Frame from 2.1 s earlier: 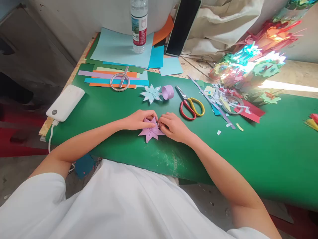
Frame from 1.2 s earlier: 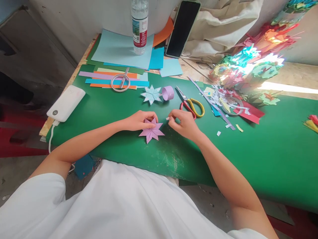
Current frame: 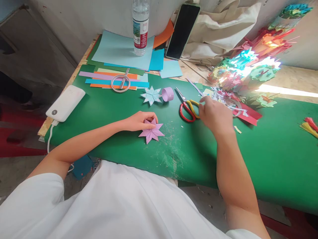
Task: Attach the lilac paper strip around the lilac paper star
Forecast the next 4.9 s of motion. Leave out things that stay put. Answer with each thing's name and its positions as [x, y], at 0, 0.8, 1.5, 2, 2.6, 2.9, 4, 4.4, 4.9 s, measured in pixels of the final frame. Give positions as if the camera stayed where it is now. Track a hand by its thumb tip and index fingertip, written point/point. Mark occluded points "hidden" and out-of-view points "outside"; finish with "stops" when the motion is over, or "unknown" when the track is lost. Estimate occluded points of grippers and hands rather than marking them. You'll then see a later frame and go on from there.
lilac paper star: [152, 131] [153, 131] [153, 128] [153, 124] [154, 116] [155, 121] [157, 115] [157, 109] [158, 113]
lilac paper strip ring: [167, 94] [167, 94] [167, 94] [171, 94] [155, 122] [155, 126] [162, 119] [159, 112] [159, 113]
left hand: [155, 127]/[155, 125] [157, 130]/[156, 121] [151, 123]/[153, 121] [148, 113]/[149, 115] [146, 113]/[150, 111] [148, 121]/[151, 123] [151, 120]/[148, 115] [147, 109]/[151, 109] [146, 113]/[153, 112]
right hand: [201, 106]/[199, 104] [159, 121]/[162, 125] [169, 112]/[172, 113] [171, 96]/[173, 100] [158, 129]/[161, 131] [158, 133]/[159, 135] [167, 124]/[166, 124] [165, 120]/[163, 121] [164, 119]/[163, 120]

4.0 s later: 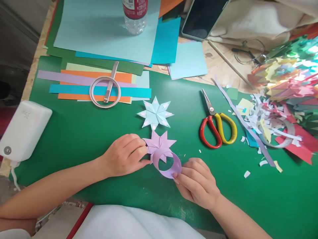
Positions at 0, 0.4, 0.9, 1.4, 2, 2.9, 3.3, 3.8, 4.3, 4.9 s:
lilac paper strip ring: [167, 163] [162, 151] [163, 149] stops
left hand: [151, 158]/[146, 153] [144, 151]/[149, 151] [143, 151]/[153, 153] [146, 153]/[154, 153] [147, 153]/[154, 152] [149, 154]/[154, 151] [149, 155]/[153, 151] [145, 157]/[153, 152] stops
right hand: [176, 174]/[173, 177] [172, 163]/[168, 165] [170, 159]/[169, 161] [171, 160]/[168, 161] [171, 158]/[170, 161] [171, 158]/[169, 158] [173, 155]/[168, 153] [173, 155]/[168, 150] [174, 154]/[170, 150] [171, 154]/[167, 149]

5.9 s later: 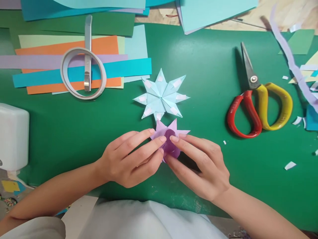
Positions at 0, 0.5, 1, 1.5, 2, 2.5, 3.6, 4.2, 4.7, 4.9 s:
lilac paper star: [167, 138] [164, 136] [157, 149] [158, 149] [160, 149] [158, 156] [161, 157] [162, 157] stops
lilac paper strip ring: [170, 143] [178, 139] [168, 154] [170, 155] [172, 155] [169, 160] [170, 162] [173, 163] [172, 164] [171, 165]
left hand: [156, 155]/[161, 152] [159, 161]/[145, 148] [162, 174]/[153, 172] [164, 175]/[153, 171] [165, 173]/[152, 169] [155, 169]/[153, 170] [153, 167]/[151, 175] [155, 166]/[152, 172] [157, 171]/[153, 175] [159, 173]/[152, 174]
right hand: [169, 153]/[168, 157] [177, 150]/[179, 155] [169, 165]/[174, 169] [166, 163]/[170, 171] [167, 162]/[171, 170] [169, 171]/[169, 177] [167, 170]/[165, 178] [168, 175]/[167, 182] [170, 174]/[167, 184] [171, 176]/[166, 183]

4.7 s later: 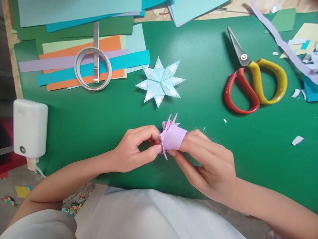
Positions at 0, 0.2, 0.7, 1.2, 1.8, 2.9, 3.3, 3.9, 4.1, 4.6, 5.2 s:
lilac paper star: [166, 135] [166, 135] [167, 134] [166, 136] [165, 137] [166, 137] [164, 138] [164, 140] stops
lilac paper strip ring: [175, 138] [174, 139] [176, 141] [177, 140] [175, 141] [176, 143] [173, 144] [173, 144] [174, 147] stops
left hand: [162, 147]/[158, 150] [164, 148]/[158, 150] [167, 152]/[161, 154] [170, 160]/[162, 157] [169, 159]/[164, 157] [170, 160]/[159, 157] [162, 146]/[157, 150] [163, 150]/[157, 153] [164, 155]/[158, 156] [162, 153]/[157, 156] [168, 159]/[159, 161]
right hand: [174, 148]/[171, 154] [175, 150]/[171, 154] [172, 150]/[171, 153] [174, 151]/[173, 155] [177, 150]/[176, 159] [176, 149]/[176, 160] [177, 150]/[171, 157] [173, 153]/[170, 157] [175, 157]/[175, 165] [175, 160]/[170, 164] [173, 158]/[173, 166]

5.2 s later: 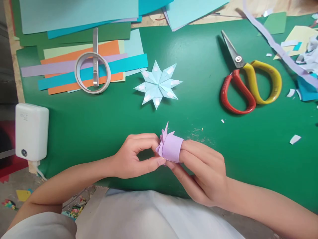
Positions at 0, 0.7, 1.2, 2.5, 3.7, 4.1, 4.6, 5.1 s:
lilac paper strip ring: [172, 148] [171, 140] [171, 138] [172, 142] stops
left hand: [167, 159]/[158, 162] [160, 153]/[157, 154] [159, 152]/[157, 155] [164, 152]/[155, 155] [160, 145]/[155, 151] [160, 145]/[153, 151] [160, 147]/[157, 152] [159, 146]/[157, 153]
right hand: [172, 158]/[172, 166] [174, 148]/[172, 156] [176, 149]/[174, 153] [168, 149]/[170, 155] [175, 149]/[171, 156] stops

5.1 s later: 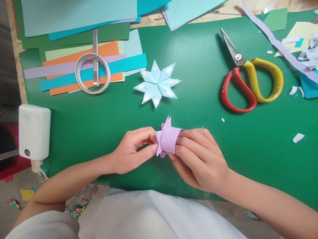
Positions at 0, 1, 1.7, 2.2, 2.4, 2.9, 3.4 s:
left hand: [159, 145]/[157, 152] [159, 147]/[156, 152] [158, 147]/[158, 151] [161, 153]/[156, 154] [161, 153]/[155, 154] [163, 153]/[156, 156] [164, 156]/[156, 157]

